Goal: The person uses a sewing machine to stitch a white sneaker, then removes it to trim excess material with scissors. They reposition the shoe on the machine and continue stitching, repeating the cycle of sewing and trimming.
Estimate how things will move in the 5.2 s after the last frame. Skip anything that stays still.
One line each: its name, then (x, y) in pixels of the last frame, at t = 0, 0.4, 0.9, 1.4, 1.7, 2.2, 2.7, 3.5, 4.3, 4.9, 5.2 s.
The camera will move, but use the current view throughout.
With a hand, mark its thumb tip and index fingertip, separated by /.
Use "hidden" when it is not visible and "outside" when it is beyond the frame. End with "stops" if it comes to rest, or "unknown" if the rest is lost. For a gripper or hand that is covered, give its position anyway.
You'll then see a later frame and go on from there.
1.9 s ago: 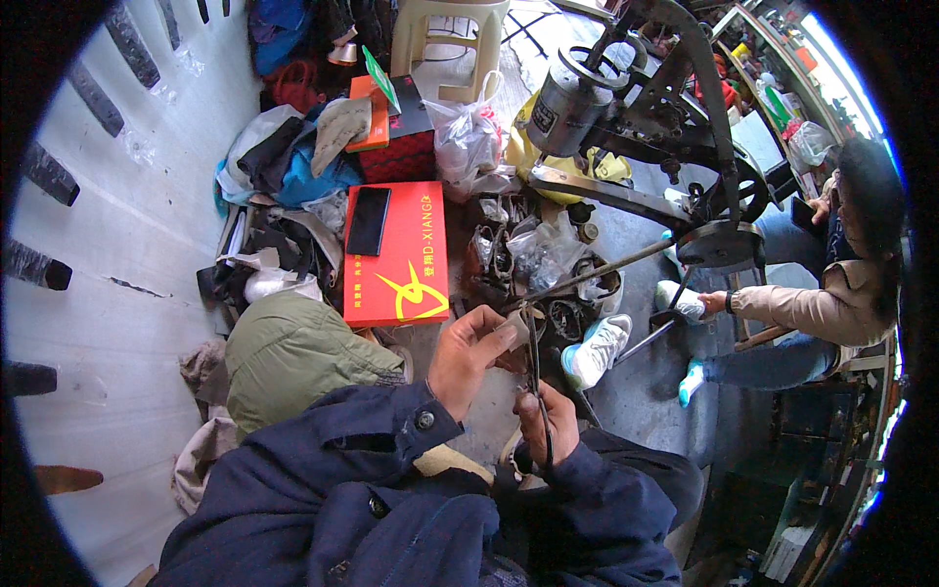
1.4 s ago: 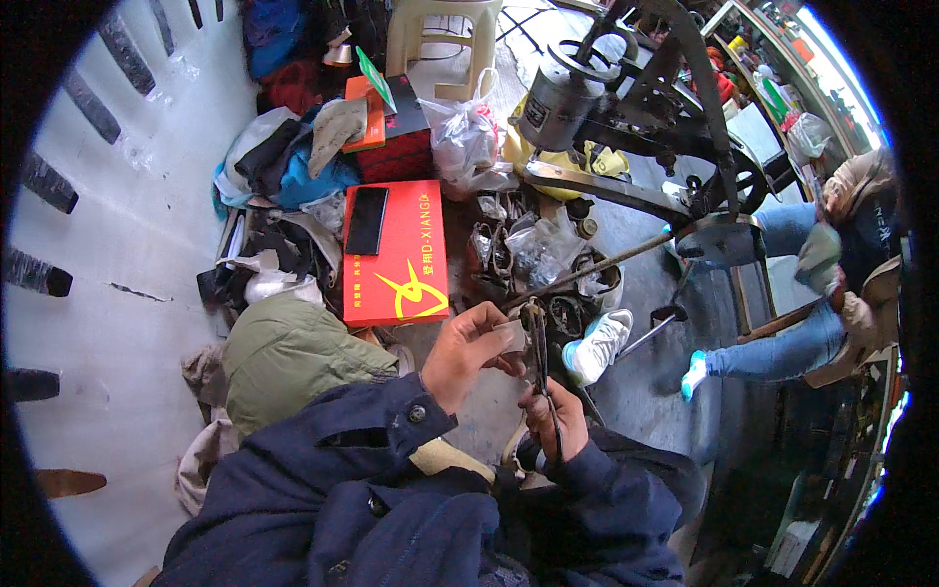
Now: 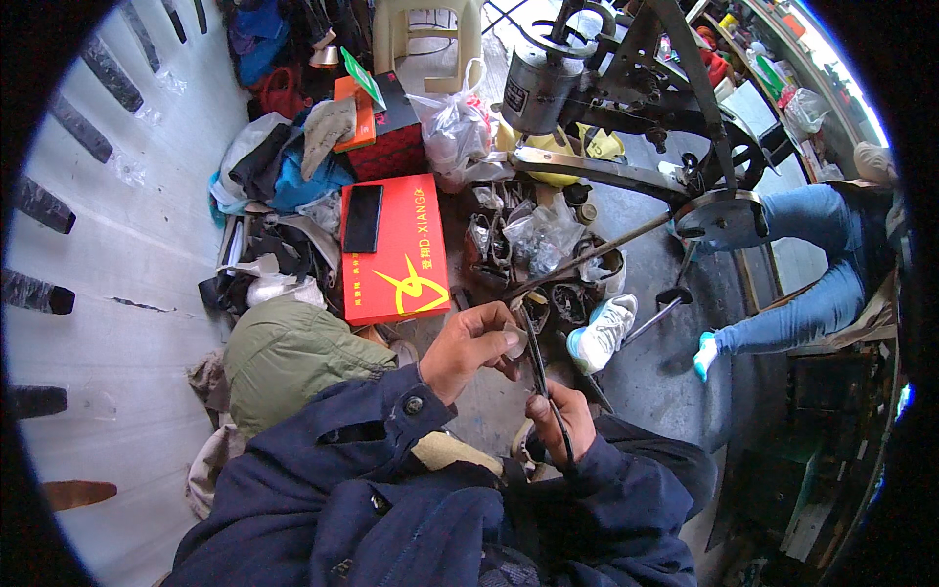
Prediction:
metal scissors with black handles: (538, 373) (553, 372) (597, 361) (608, 361) (591, 365) (537, 369) (538, 370) (535, 382) (584, 368) (558, 370) (540, 376)
small beige patch: (515, 342) (516, 340) (537, 368) (554, 361) (539, 361) (517, 332) (517, 334) (506, 333) (529, 385) (524, 342) (520, 344)
left hand: (513, 335)/(513, 341) (516, 337)/(514, 333) (526, 371)/(540, 342) (508, 400)/(527, 373) (533, 366)/(533, 364) (514, 335)/(512, 336) (515, 335)/(514, 335) (500, 329)/(508, 329) (530, 385)/(524, 376) (520, 346)/(521, 346) (518, 346)/(517, 343)
right hand: (526, 398)/(530, 407) (529, 391)/(541, 398) (550, 373)/(561, 362) (570, 367)/(578, 359) (551, 371)/(556, 367) (523, 390)/(518, 395) (523, 393)/(521, 395) (514, 399)/(522, 407) (542, 382)/(545, 375) (537, 382)/(523, 390) (525, 396)/(510, 395)

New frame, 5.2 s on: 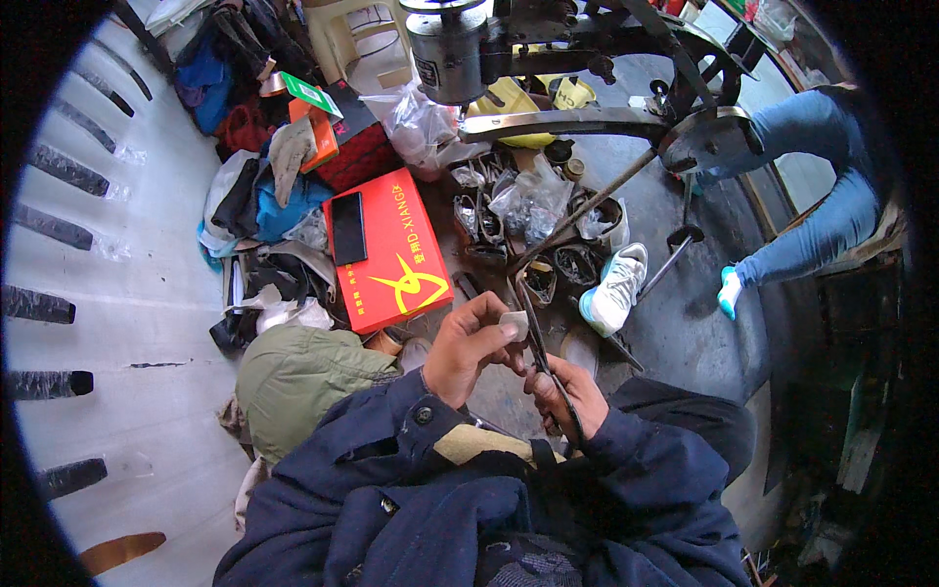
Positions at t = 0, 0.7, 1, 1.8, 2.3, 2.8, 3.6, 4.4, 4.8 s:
metal scissors with black handles: (540, 355) (542, 361) (542, 366) (497, 320) (417, 263) (414, 256) stops
small beige patch: (514, 324) (509, 325) (508, 326) (556, 347) (517, 343) (519, 261) (677, 273) (733, 290) hidden
white sneaker with blue sole: (615, 289) (615, 289) (615, 289) (615, 289) (615, 289) (615, 289) (615, 289) (623, 279) (624, 355)
left hand: (511, 328)/(511, 324) (502, 322)/(507, 322) (500, 319)/(508, 324) (551, 347)/(552, 348) (511, 337)/(511, 332) (491, 311)/(493, 301) (538, 351)/(538, 343) (622, 283)/(614, 268) (600, 331)/(609, 315)
right hand: (530, 378)/(519, 377) (529, 386)/(529, 390) (530, 391)/(534, 398) (502, 354)/(509, 335) (414, 294)/(430, 277) (519, 262)/(521, 272) (694, 299)/(691, 290) (737, 295)/(733, 283) (650, 283)/(657, 258)

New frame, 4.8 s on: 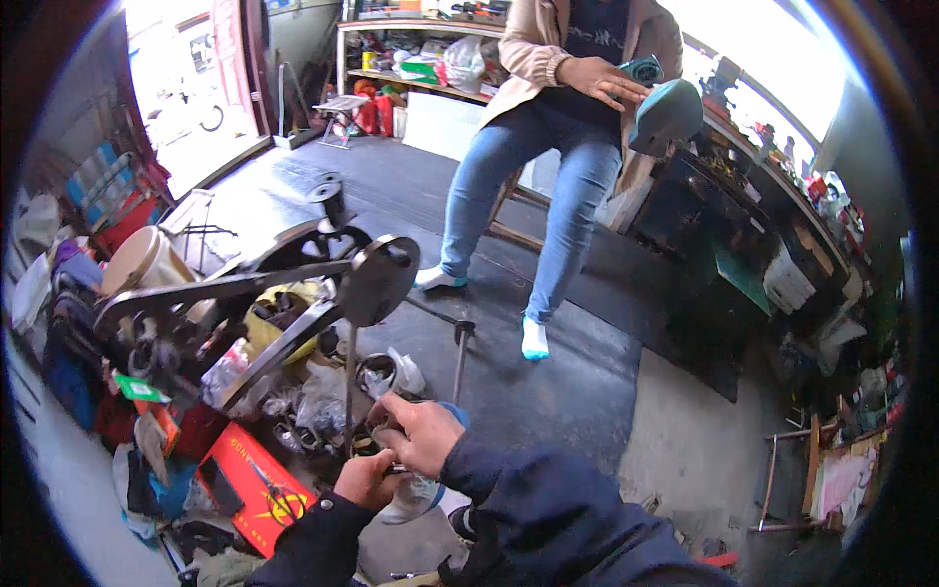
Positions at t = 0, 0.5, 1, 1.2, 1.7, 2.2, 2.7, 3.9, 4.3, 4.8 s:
white sneaker with blue sole: (418, 484) (332, 487) (355, 495) (361, 489) (300, 521) (321, 523) (327, 521) (332, 532) (321, 532) (321, 546)
left hand: (405, 474)/(404, 458) (320, 526)/(334, 506) (344, 525)/(353, 513) (336, 516)/(343, 499) (225, 519)/(250, 496) (253, 513)/(275, 503) (261, 504)/(279, 494) (273, 519)/(290, 510) (272, 539)/(274, 531) (287, 571)/(271, 544)
right hand: (382, 434)/(379, 412) (362, 505)/(346, 500) (357, 542)/(347, 524) (342, 535)/(333, 519) (336, 520)/(317, 503) (358, 492)/(339, 501) (365, 485)/(349, 496) (370, 531)/(337, 518) (354, 522)/(321, 526) (339, 539)/(306, 540)

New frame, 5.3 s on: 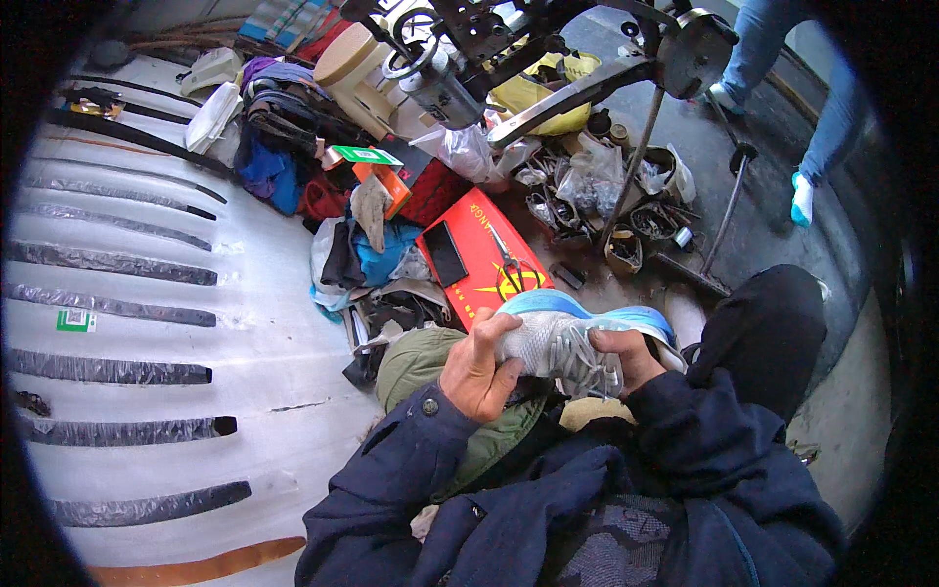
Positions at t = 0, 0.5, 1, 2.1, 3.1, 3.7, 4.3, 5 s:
white sneaker with blue sole: (575, 340) (569, 336) (568, 335) (567, 337) (568, 334) (572, 334) (574, 333) (591, 295)
left hand: (513, 364)/(513, 320) (514, 358)/(510, 321) (513, 360)/(510, 319) (506, 364)/(508, 321) (509, 361)/(511, 316) (510, 359)/(512, 314) (512, 355)/(512, 310) (485, 291)/(523, 279)
right hand: (594, 331)/(546, 331) (582, 328)/(537, 326) (587, 333)/(541, 326) (585, 337)/(540, 331) (583, 339)/(532, 323) (581, 339)/(533, 322) (576, 338)/(532, 320) (589, 321)/(574, 321)

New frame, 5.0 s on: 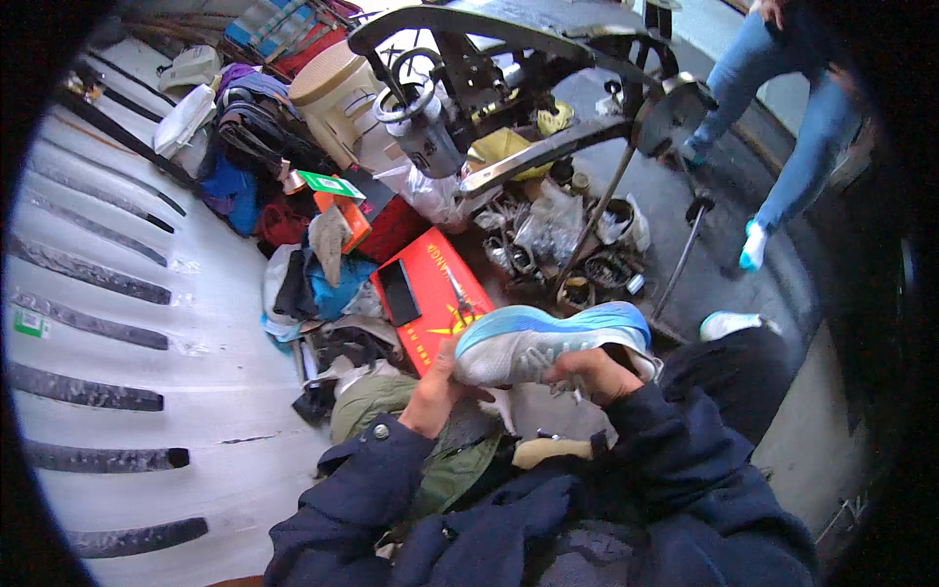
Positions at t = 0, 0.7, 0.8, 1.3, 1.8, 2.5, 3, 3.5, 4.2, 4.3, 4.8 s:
white sneaker with blue sole: (549, 345) (426, 264) (414, 255) (403, 231) (419, 230) (462, 239) (449, 235) (461, 239) (477, 232) (479, 232) (487, 224)
left hand: (447, 339)/(483, 327) (358, 324)/(393, 298) (349, 317)/(382, 291) (342, 299)/(369, 271) (359, 292)/(386, 266) (394, 272)/(399, 245) (429, 277)/(396, 243) (469, 283)/(408, 244) (469, 278)/(421, 232) (472, 276)/(424, 230) (480, 261)/(439, 211)
right hand: (546, 369)/(531, 368) (435, 298)/(428, 304) (425, 289)/(414, 284) (402, 269)/(392, 270) (428, 264)/(400, 257) (523, 242)/(504, 239) (508, 225)/(473, 231) (516, 223)/(505, 239) (545, 209)/(519, 211) (549, 209)/(522, 210) (559, 209)/(530, 212)

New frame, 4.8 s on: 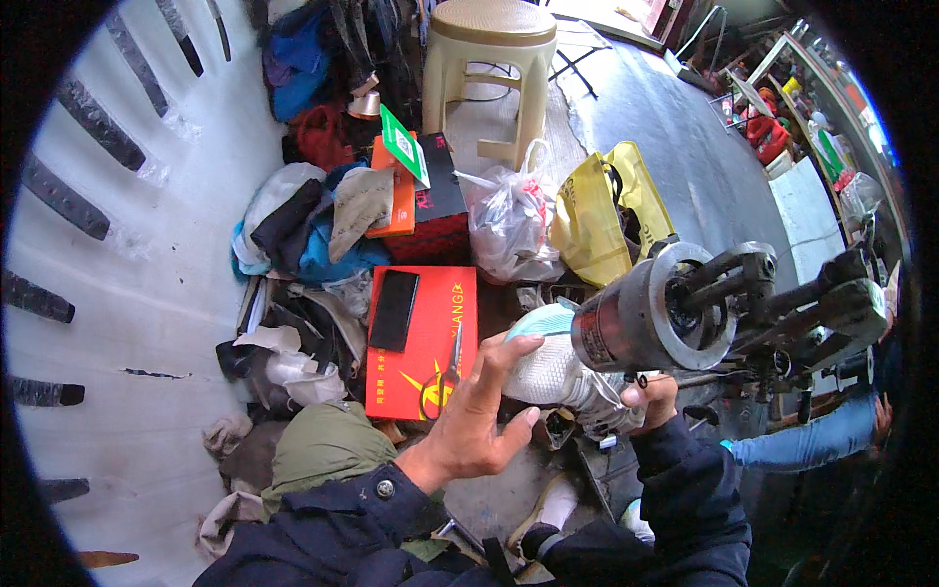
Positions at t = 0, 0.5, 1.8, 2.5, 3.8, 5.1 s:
white sneaker with blue sole: (558, 367) (580, 378) (596, 382) (606, 382) (623, 386) (637, 367)
left hand: (529, 414)/(533, 339) (546, 408)/(551, 329) (549, 379)/(563, 323) (561, 373)/(570, 319) (575, 367)/(576, 313) (579, 350)/(582, 315)
right hand: (628, 397)/(597, 368) (652, 384)/(607, 378) (679, 357)/(644, 336) (685, 355)/(647, 341) (707, 358)/(652, 342) (707, 364)/(723, 346)

